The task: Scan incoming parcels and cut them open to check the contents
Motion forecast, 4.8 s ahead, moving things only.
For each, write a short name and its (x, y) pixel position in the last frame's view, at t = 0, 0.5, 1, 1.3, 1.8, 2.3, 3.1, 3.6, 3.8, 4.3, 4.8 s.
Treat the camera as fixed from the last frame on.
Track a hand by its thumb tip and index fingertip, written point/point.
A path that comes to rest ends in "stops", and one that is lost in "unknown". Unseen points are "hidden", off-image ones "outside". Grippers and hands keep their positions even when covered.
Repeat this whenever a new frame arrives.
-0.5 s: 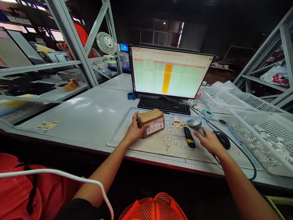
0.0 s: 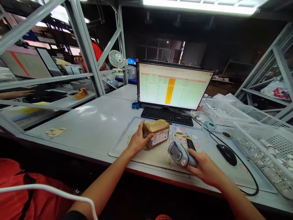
small cardboard box: (157, 133) (148, 132) (147, 132) (147, 132) (148, 133) (151, 141) (152, 141) (151, 142) (148, 133) (152, 135) (154, 135)
gray barcode scanner: (181, 155) (199, 139) (202, 143) (205, 146) stops
black and yellow utility knife: (191, 145) (191, 145) (191, 145) (191, 145) (186, 139) (188, 138) (178, 141) (180, 155) (183, 154) (173, 143) (163, 141)
left hand: (152, 132)/(143, 120) (144, 140)/(134, 124) (145, 141)/(135, 126) (145, 141)/(136, 126) (144, 138)/(135, 125) (144, 149)/(141, 129) (146, 149)/(144, 130) (146, 148)/(145, 131) (145, 138)/(139, 121) (155, 137)/(151, 124) (151, 131)/(152, 125)
right hand: (184, 162)/(182, 151) (198, 142)/(205, 136) (180, 123)/(181, 120) (177, 123)/(180, 121) (182, 142)/(183, 137) (189, 143)/(186, 136) (168, 136)/(163, 132) (170, 145)/(164, 140) (175, 141)/(172, 138) (162, 133)/(159, 126) (162, 141)/(161, 131)

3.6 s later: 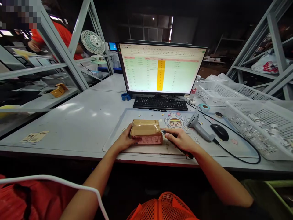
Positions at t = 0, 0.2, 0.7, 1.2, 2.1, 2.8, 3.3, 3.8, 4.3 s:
small cardboard box: (146, 132) (142, 123) (146, 125) (147, 124) (131, 125) (129, 124) (137, 134) (141, 137) (143, 141)
black and yellow utility knife: (176, 141) (179, 139) (168, 131) (157, 129) (146, 120) (147, 129) (183, 132) (179, 133) (179, 133)
left hand: (142, 138)/(138, 121) (139, 129)/(130, 112) (148, 126)/(144, 114) (143, 122)/(144, 115) (122, 107)/(129, 109) (120, 106)/(125, 108) (128, 129)/(127, 126) (131, 125)/(136, 121) (145, 132)/(147, 125)
right hand: (165, 133)/(159, 128) (170, 128)/(167, 125) (156, 122)/(152, 114) (157, 130)/(155, 120) (144, 120)/(141, 118) (146, 129)/(144, 125) (165, 127)/(163, 123) (146, 139)/(143, 133) (150, 142)/(144, 135)

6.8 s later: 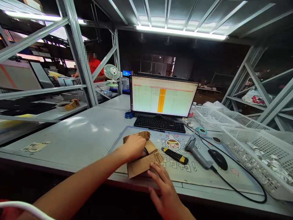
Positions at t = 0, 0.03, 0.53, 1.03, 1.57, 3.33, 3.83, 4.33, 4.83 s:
small cardboard box: (143, 158) (143, 157) (141, 159) (146, 162) (179, 148) hidden hidden hidden hidden
clear bubble wrap bag: hidden hidden hidden (140, 149) (139, 130) hidden (136, 141) (136, 141) (145, 145)
small bottle with white cap: hidden hidden hidden hidden (167, 150) hidden (158, 151) (151, 151) (143, 155)
left hand: (143, 152)/(141, 149) (143, 151)/(140, 149) (139, 155)/(140, 153) (142, 156)/(146, 147) (135, 132)/(135, 130) unknown
right hand: (154, 187)/(147, 174) (154, 187)/(147, 174) (165, 185)/(159, 184) (163, 177)/(168, 160) (185, 158)/(188, 141) unknown

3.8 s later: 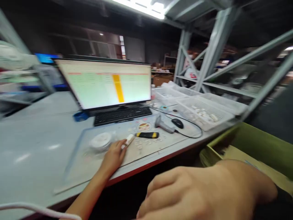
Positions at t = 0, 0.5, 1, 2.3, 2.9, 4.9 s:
clear bubble wrap bag: (101, 142) (101, 142) (113, 142) (101, 137) (160, 122) hidden
round white cream jar: hidden hidden hidden (95, 143) (107, 136) (116, 128)
small bottle with white cap: (129, 141) (123, 143) (115, 150) stops
left hand: (124, 149)/(125, 142) (118, 142)/(118, 138) (110, 137)/(112, 134) (94, 141)/(93, 136) (110, 133)/(106, 134) (117, 129)/(113, 122)
right hand: outside (160, 158)/(150, 144) (121, 139)/(117, 138) (107, 127)/(108, 131) (165, 108)/(167, 116) (173, 123)/(176, 123)

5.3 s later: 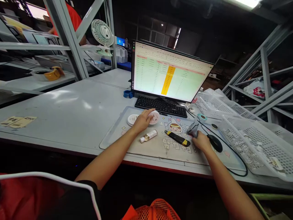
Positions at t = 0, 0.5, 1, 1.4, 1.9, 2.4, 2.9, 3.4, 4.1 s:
gray barcode scanner: (194, 130) (170, 132) (195, 129) (202, 135) stops
round white cream jar: (153, 117) (158, 121) (154, 117) (167, 118) (160, 121) (171, 120) (171, 122) (174, 122) (167, 122)
left hand: (153, 116)/(155, 110) (158, 124)/(160, 115) (155, 119)/(154, 110) (174, 126)/(177, 114) (164, 106)/(164, 113) (168, 122)/(165, 121) (169, 121)/(168, 120) (163, 113)/(162, 114) (164, 117)/(166, 118)
right hand: (194, 137)/(197, 134) (176, 140)/(177, 138) (194, 133)/(198, 131) (169, 117)/(163, 112) (160, 128)/(158, 118) (176, 124)/(169, 114) (172, 125)/(167, 116) (181, 119)/(169, 119) (172, 122)/(163, 119)

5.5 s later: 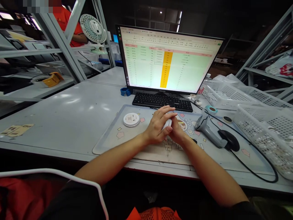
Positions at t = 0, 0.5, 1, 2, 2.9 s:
round white cream jar: (131, 120) (136, 118) (167, 117) (183, 114) (180, 116)
left hand: (173, 128)/(179, 114) (139, 126)/(138, 111) (167, 127)/(174, 109) (160, 107)/(158, 106) (158, 113)/(162, 109)

